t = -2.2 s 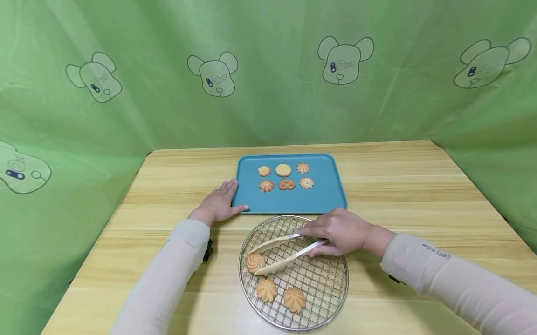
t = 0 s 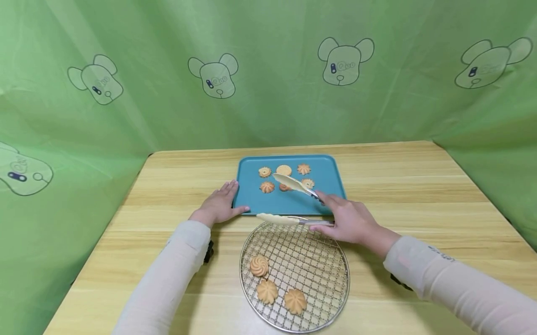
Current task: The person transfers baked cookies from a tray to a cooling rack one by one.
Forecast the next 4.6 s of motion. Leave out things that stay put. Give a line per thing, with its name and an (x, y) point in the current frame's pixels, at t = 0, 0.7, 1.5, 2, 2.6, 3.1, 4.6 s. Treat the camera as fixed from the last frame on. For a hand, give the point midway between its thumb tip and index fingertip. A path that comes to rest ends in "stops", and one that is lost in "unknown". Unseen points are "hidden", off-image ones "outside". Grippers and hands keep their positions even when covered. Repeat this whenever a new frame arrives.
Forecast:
metal tongs with cream tips: (305, 207) (321, 191) (328, 193) (328, 193) (329, 193) (331, 192) (328, 212)
pale cookie with dark specks: (308, 184) (308, 184) (308, 184) (308, 184) (308, 183) (309, 182) (293, 207)
right hand: (326, 207) (341, 195) (351, 197) (352, 197) (353, 197) (355, 197) (353, 215)

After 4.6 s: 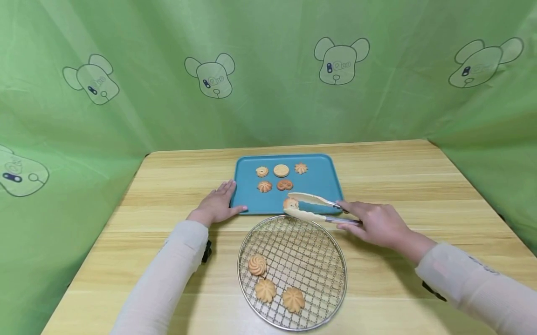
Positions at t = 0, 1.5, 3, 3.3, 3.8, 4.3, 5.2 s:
metal tongs with cream tips: (325, 210) (320, 252) (318, 244) (318, 230) (316, 213) (314, 201) (310, 195)
pale cookie with dark specks: (290, 206) (287, 260) (284, 272) stops
right hand: (350, 213) (346, 246) (341, 239) (340, 229) (336, 214) (336, 203) (332, 196)

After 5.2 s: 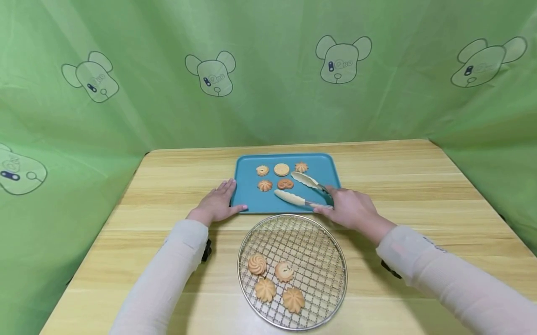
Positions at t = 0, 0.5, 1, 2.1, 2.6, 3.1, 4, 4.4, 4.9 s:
metal tongs with cream tips: (310, 195) (310, 194) (310, 193) (310, 192) (312, 193) (310, 203) (310, 228) (308, 234) (308, 237)
pretzel-shaped cookie: (285, 184) (285, 184) (285, 184) (285, 184) (285, 184) (278, 196) (270, 233) (270, 240) (271, 246)
right hand: (332, 195) (332, 194) (331, 195) (333, 196) (337, 197) (337, 207) (333, 227) (331, 231) (331, 234)

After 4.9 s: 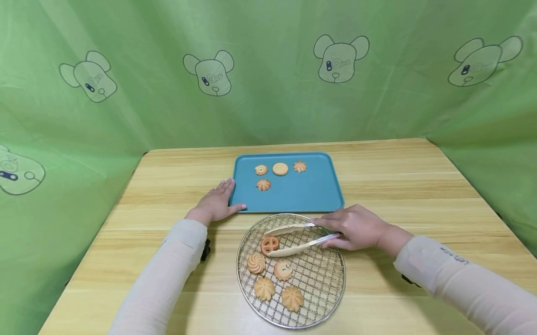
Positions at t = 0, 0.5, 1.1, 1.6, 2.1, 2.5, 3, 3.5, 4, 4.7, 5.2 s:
metal tongs with cream tips: (306, 235) (306, 233) (305, 225) (301, 212) (297, 202) (294, 200) (293, 197) (291, 194) (289, 191) (289, 190) (296, 191)
right hand: (329, 232) (330, 230) (326, 222) (322, 212) (318, 202) (315, 199) (312, 196) (309, 193) (306, 192) (307, 193) (317, 193)

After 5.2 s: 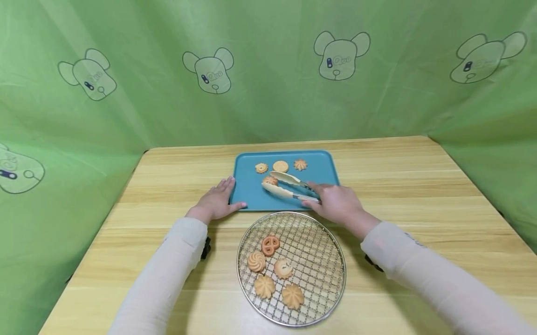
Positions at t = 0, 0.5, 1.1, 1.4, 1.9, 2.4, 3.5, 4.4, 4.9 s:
metal tongs with cream tips: (296, 190) (305, 195) (316, 208) (326, 216) (342, 228) (351, 244) (358, 265) (355, 246) (352, 226)
ridged flower-shaped cookie: (270, 182) (272, 189) (279, 208) (285, 218) (300, 233) (308, 254) (316, 283) stops
right hand: (317, 191) (329, 198) (341, 210) (347, 217) (364, 228) (374, 241) (376, 258) (377, 241) (371, 223)

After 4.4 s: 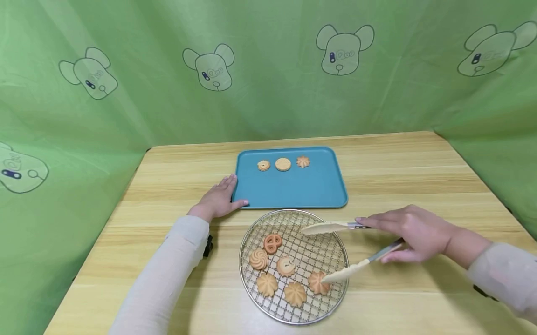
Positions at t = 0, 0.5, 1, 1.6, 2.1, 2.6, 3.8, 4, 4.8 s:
metal tongs with cream tips: (359, 245) (355, 224) (345, 206) (335, 185) (330, 177) (329, 175) (326, 172) (327, 171) (334, 170)
right hand: (381, 239) (375, 222) (364, 204) (355, 187) (352, 178) (352, 178) (346, 176) (347, 176) (356, 176)

